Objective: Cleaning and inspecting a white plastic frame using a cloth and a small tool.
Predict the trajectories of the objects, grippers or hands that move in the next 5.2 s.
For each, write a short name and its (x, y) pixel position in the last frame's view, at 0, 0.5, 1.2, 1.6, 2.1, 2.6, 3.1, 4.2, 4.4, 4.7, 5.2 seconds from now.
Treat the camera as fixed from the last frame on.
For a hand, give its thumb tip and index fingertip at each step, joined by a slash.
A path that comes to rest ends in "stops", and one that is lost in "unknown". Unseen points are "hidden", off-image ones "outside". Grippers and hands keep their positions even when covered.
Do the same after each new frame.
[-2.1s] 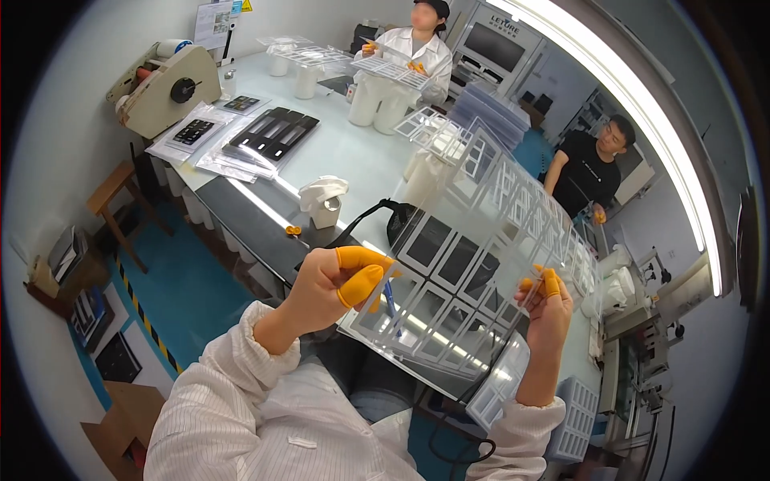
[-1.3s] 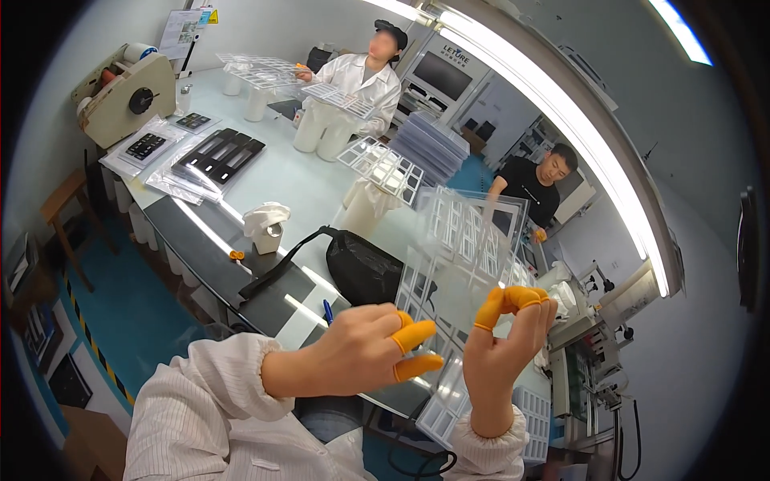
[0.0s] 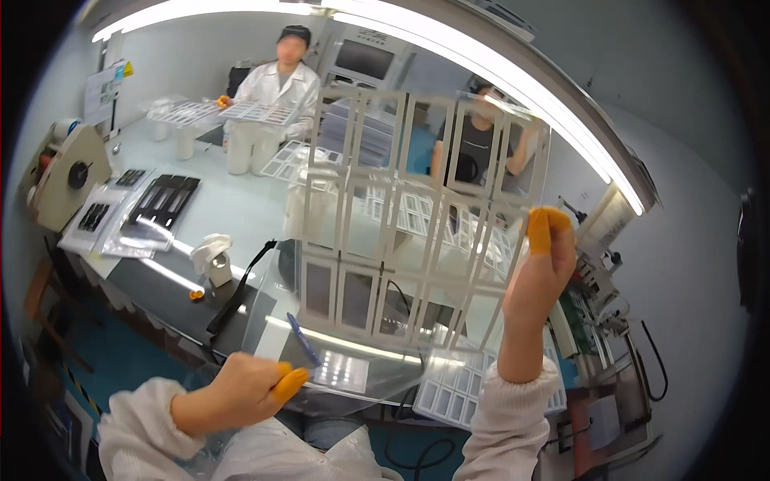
clear sheet with white frame grid: (415, 216) (507, 138) (487, 101) (436, 135) (435, 125) (480, 131) (525, 139) (531, 133) (524, 128) (502, 131) (514, 106)
white cleaning cloth: (211, 250) (211, 250) (211, 250) (211, 250) (211, 250) (216, 247) (195, 243) (215, 255) (212, 254) (295, 292) (402, 285)
transparent protective film: (331, 331) (233, 410) (230, 409) (207, 411) (173, 424) (215, 411) (215, 411) (215, 411) (215, 411) (215, 411) hidden
left hand: (304, 380)/(283, 388) (202, 423)/(199, 444) (203, 418)/(192, 421) (219, 479)/(212, 479) (213, 448)/(212, 450) (220, 235)/(218, 228) (190, 205)/(194, 207) (203, 262)/(204, 259) (211, 248)/(217, 237) (312, 254)/(330, 245) (412, 255)/(438, 232)
right hand: (541, 220)/(538, 214) (640, 181)/(639, 160) (653, 167)/(652, 142) (609, 157)/(604, 141) (598, 157)/(589, 142) (633, 193)/(626, 180) (658, 199)/(650, 191) (668, 199)/(656, 200) (669, 198)/(656, 198) (658, 188)/(648, 177) (681, 180)/(671, 166)

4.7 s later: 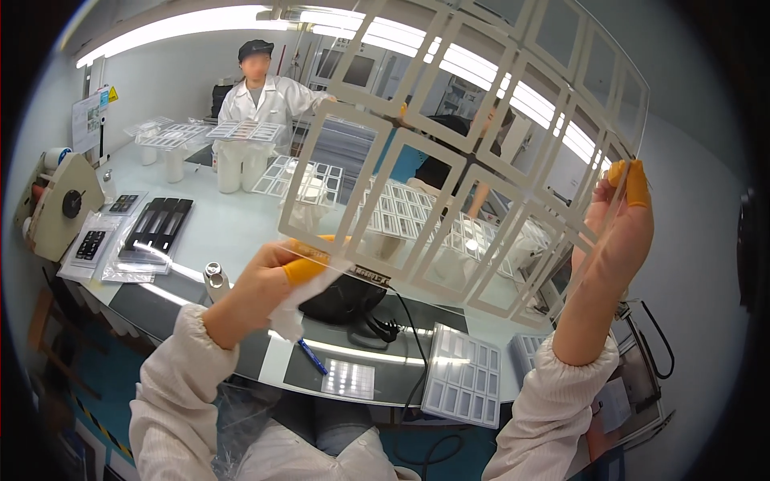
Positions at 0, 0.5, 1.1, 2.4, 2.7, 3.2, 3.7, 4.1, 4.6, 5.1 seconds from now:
clear sheet with white frame grid: (479, 138) (488, 114) (483, 131) (455, 125) (444, 119) (447, 139) (450, 140) (451, 142) (445, 150) (448, 166)
white cleaning cloth: (298, 303) (399, 290) (405, 327) (429, 334) (477, 308) (454, 330) (436, 367) (459, 394) (472, 254) (446, 332)
left hand: (312, 266)/(328, 257) (403, 260)/(426, 238) (399, 294)/(427, 279) (424, 304)/(450, 292) (449, 297)/(484, 275) (437, 329)/(462, 301) (423, 355)/(446, 342) (437, 405)/(459, 388) (435, 311)/(464, 273) (433, 368)/(426, 347)
right hand: (632, 176)/(622, 167) (653, 166)/(643, 153) (645, 175)/(642, 156) (624, 160)/(618, 138) (611, 164)/(610, 135) (623, 168)/(620, 142) (617, 172)/(613, 147) (629, 178)/(625, 151) (629, 176)/(622, 149) (622, 182)/(618, 161)

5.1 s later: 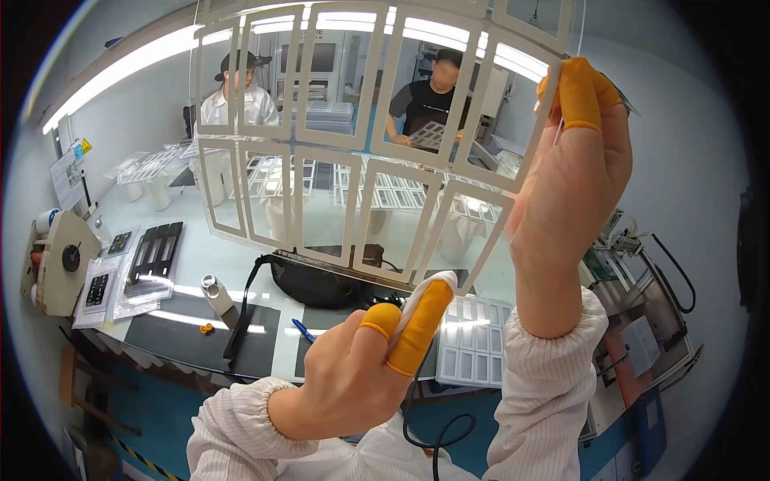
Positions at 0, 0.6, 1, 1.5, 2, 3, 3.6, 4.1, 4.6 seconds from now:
clear sheet with white frame grid: (367, 120) (365, 123) (360, 131) (336, 144) (342, 164) (400, 187) (415, 222) (429, 242) (428, 248)
white cleaning cloth: (421, 298) (460, 264) (427, 306) (454, 311) (403, 318) (276, 272) (257, 258) (263, 269) (267, 266)
left hand: (414, 339)/(396, 318) (430, 312)/(447, 276) (419, 310)/(434, 280) (415, 334)/(451, 284) (410, 294)/(424, 284) (257, 249)/(278, 219) (228, 245)/(259, 205) (249, 249)/(256, 217) (254, 243)/(261, 217)
right hand: (579, 86)/(569, 65) (573, 103)/(564, 73) (569, 106)/(560, 79) (558, 116)/(547, 88) (551, 165)/(549, 143) (590, 198)/(580, 182) (576, 238)/(571, 220) (571, 259)/(569, 241) (558, 272)/(565, 258)

